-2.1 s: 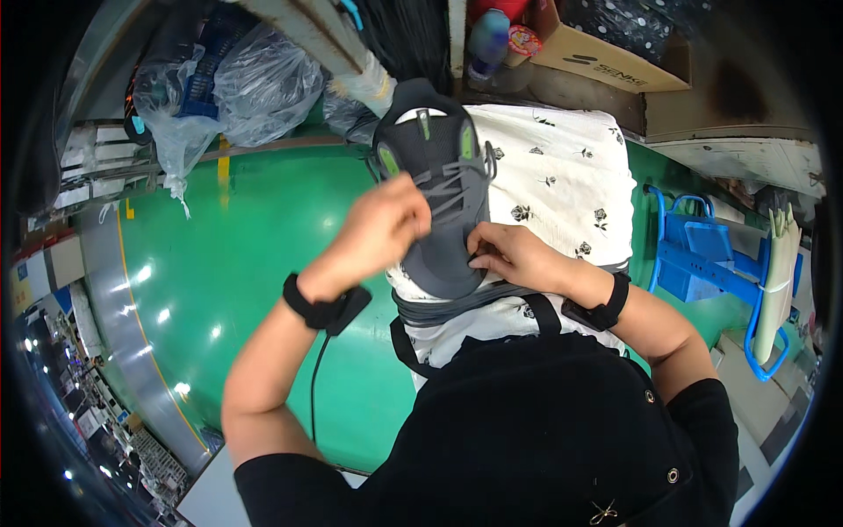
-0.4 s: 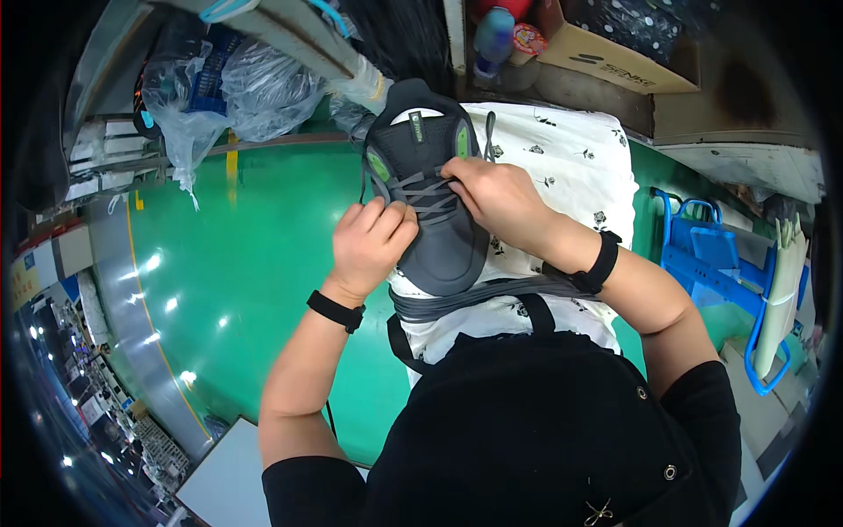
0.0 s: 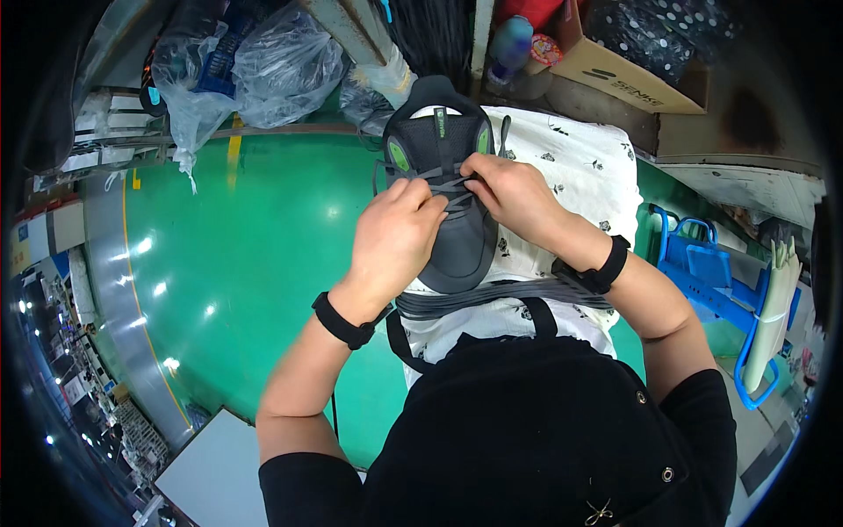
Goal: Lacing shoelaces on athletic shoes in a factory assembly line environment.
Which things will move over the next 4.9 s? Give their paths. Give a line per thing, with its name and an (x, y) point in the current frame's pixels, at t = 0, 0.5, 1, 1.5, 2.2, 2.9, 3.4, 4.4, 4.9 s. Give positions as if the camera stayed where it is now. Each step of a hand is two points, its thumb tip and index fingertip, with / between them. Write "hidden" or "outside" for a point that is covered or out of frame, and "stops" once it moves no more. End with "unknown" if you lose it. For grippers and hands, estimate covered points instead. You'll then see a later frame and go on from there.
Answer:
gray shoelace: (445, 188) (440, 193) (460, 189) (450, 187) (440, 192) (437, 193) (436, 191) (439, 198) (415, 189)
left hand: (434, 214)/(437, 204) (406, 227)/(419, 201) (410, 239)/(425, 206) (187, 271)/(192, 257) (368, 191)/(367, 182) (388, 171)/(390, 133) (377, 177)/(383, 157) (387, 179)/(395, 145) (387, 176)/(371, 141)
right hand: (471, 184)/(468, 173) (465, 183)/(473, 177) (494, 183)/(515, 183) (529, 117)/(512, 103) (483, 158)/(490, 162) (494, 158)/(493, 146) (492, 162)/(482, 138) (411, 157)/(417, 166) (413, 182)/(410, 174)

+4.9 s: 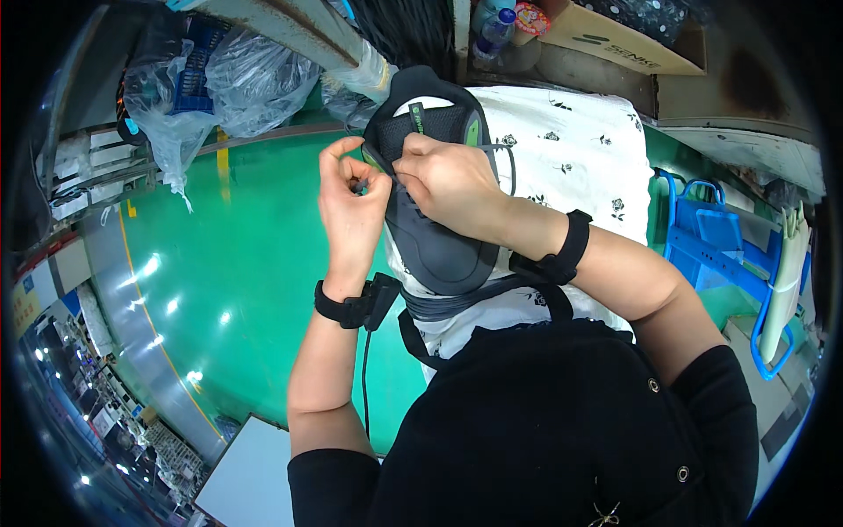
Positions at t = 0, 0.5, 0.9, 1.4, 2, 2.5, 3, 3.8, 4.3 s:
gray shoe upper with green accents: (435, 184) (433, 185) (434, 181) (434, 181) (437, 180) (437, 184) (437, 182) (466, 172) (31, 287)
gray shoelace: (411, 188) (407, 193) (423, 186) (439, 184) (438, 186) (441, 188) (440, 188) (451, 120) hidden
left hand: (379, 178)/(357, 144) (383, 176)/(355, 147) (483, 216)/(483, 191) (345, 164)/(345, 164) (364, 167)/(359, 173) (377, 164)/(369, 168) (386, 160)/(379, 134) (395, 142)/(411, 137) (98, 406)/(43, 362)
right hand: (408, 181)/(403, 173) (404, 173)/(402, 168) (519, 161)/(502, 192) (503, 129)/(497, 129) (484, 127)/(476, 118) (481, 135)/(483, 111) (437, 135)/(441, 138) (505, 106)/(495, 92) (557, 137)/(515, 86)

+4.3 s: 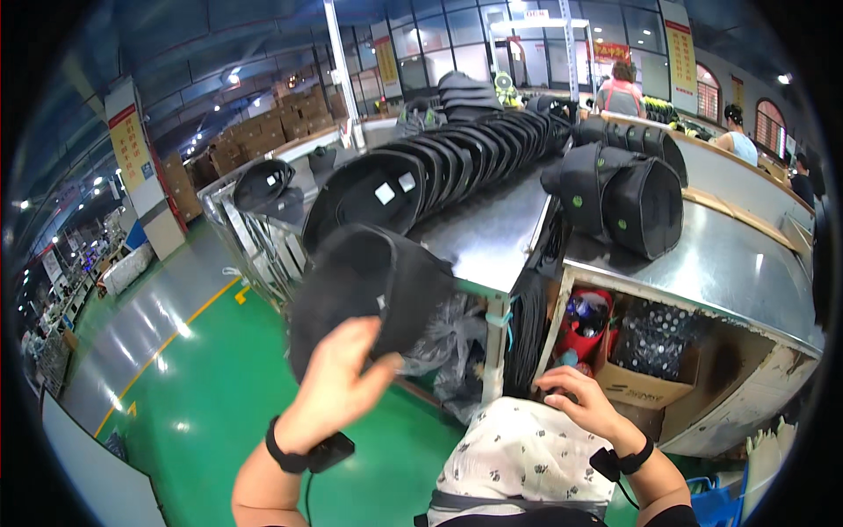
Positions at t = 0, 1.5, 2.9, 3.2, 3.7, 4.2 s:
gray shoe upper with green accents: (366, 300) (620, 197) stops
gray shoe upper with green accents: (362, 204) (330, 195) (503, 425) (494, 415) (498, 416) hidden
left hand: (393, 361)/(393, 328) (379, 213)/(361, 185) (477, 417)/(473, 396) (486, 413)/(474, 408) (467, 413)/(463, 399) (491, 473)/(516, 462)
right hand: (547, 400)/(540, 384) (479, 187)/(481, 159) (513, 394)/(515, 391) (498, 409)/(516, 399) (521, 512)/(522, 511) (538, 456)/(527, 445)

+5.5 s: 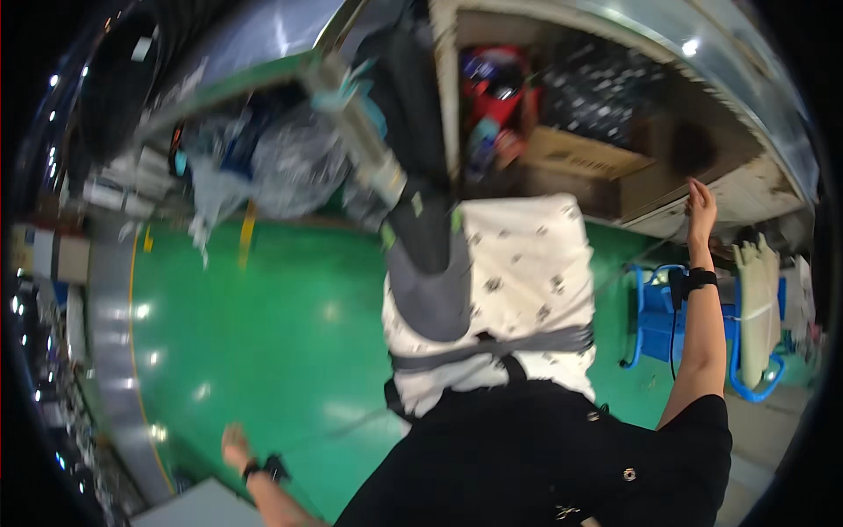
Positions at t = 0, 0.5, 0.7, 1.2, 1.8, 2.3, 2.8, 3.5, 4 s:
gray shoe upper with green accents: (428, 263) (429, 274) (429, 276) (422, 278) (421, 279) (427, 283) (425, 282) (417, 280) (413, 283)
gray shoelace: (474, 369) (490, 347) (493, 344) (494, 341) (498, 344) (500, 344) (502, 342) (510, 328) (538, 258)
left hand: (230, 425)/(225, 415) (410, 293)/(408, 290) (399, 290)/(398, 294) (408, 289)/(401, 290) (399, 293)/(389, 284) (401, 284)/(396, 285) (407, 283)/(401, 280) (395, 297)/(391, 286) (400, 275)/(399, 281)
right hand: (691, 183)/(688, 178) (458, 280)/(460, 283) (459, 277)/(463, 278) (460, 275)/(460, 271) (451, 282)/(452, 269) (442, 272)/(446, 270) (451, 280)/(449, 280) (425, 272)/(423, 278) (419, 277)/(416, 274)

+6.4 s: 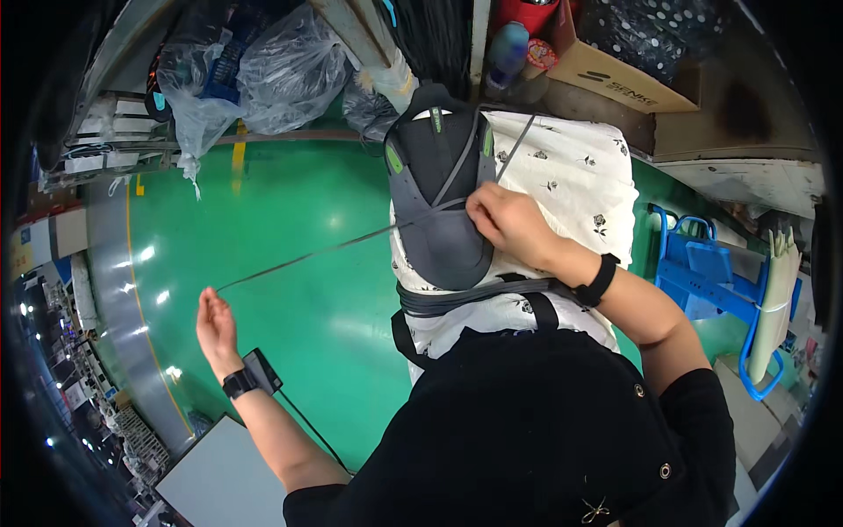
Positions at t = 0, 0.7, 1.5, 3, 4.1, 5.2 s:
gray shoelace: (435, 209) (432, 207) (451, 212) (463, 214) (459, 204) (444, 196)
left hand: (199, 298)/(202, 289) (278, 252)/(277, 251) (409, 203)/(404, 214) (417, 192)/(412, 192) (419, 186)/(420, 162) (389, 196)/(391, 198)
right hand: (471, 216)/(475, 207) (700, 165)/(694, 152) (496, 192)/(496, 197) (464, 184)/(475, 181) (521, 148)/(502, 118) (491, 173)/(495, 175)

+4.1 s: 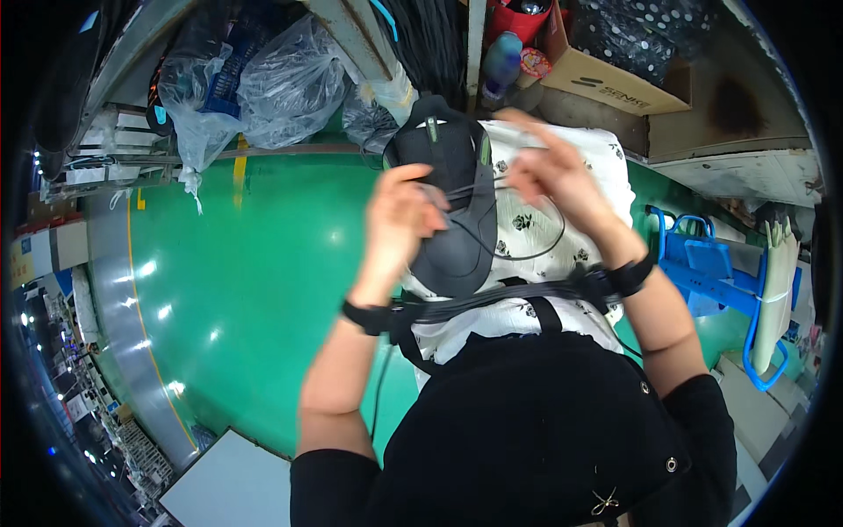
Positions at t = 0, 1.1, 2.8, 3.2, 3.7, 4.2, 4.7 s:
gray shoe upper with green accents: (447, 200) (446, 201) (454, 189) (464, 196) (463, 198) (477, 197) (461, 200)
gray shoelace: (464, 211) (449, 204) (448, 202) (466, 202) (462, 202) (466, 202) (446, 204)
left hand: (425, 194)/(425, 171) (395, 204)/(397, 207) (427, 165)/(418, 156) (445, 178)/(433, 165) (430, 165)/(429, 165) (447, 179)/(452, 160) (443, 137)/(436, 137)
right hand: (522, 155)/(503, 126) (493, 180)/(498, 183) (445, 279)/(450, 278) (449, 282)/(454, 273) (490, 201)/(487, 201) (494, 196)/(489, 195) (464, 169)/(463, 166)

